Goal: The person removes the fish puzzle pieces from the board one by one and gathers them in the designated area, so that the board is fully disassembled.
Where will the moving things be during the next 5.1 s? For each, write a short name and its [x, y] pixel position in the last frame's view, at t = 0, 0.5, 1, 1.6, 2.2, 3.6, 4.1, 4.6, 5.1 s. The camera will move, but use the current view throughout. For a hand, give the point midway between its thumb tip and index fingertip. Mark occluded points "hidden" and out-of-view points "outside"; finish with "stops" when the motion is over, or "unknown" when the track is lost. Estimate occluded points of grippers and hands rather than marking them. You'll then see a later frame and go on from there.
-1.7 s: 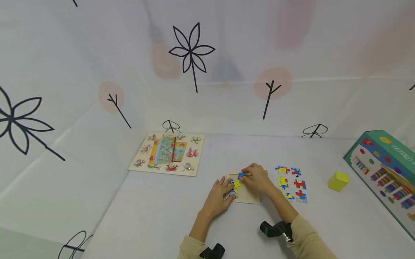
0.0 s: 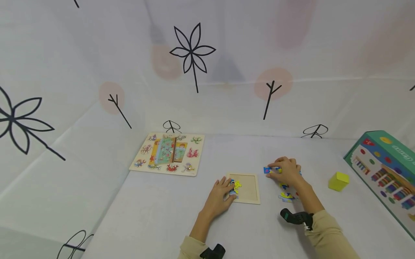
yellow fish-eye puzzle piece: [236, 184] [236, 184] [236, 184] [236, 184] [235, 184] [260, 178] [271, 180] stops
right hand: [275, 170] [276, 169] [276, 168] [250, 174] [239, 185] [267, 180] [277, 181] stops

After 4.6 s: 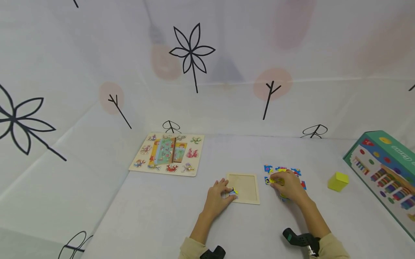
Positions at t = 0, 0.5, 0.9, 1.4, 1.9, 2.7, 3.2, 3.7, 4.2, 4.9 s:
light blue and yellow puzzle piece: [233, 193] [233, 193] [233, 193] [233, 193] [232, 193] [233, 193] [252, 188] [272, 191] [270, 195] [271, 195]
right hand: [278, 182] [278, 183] [278, 183] [264, 181] [242, 192] [241, 195] [261, 190] [282, 193] [279, 198] [280, 199]

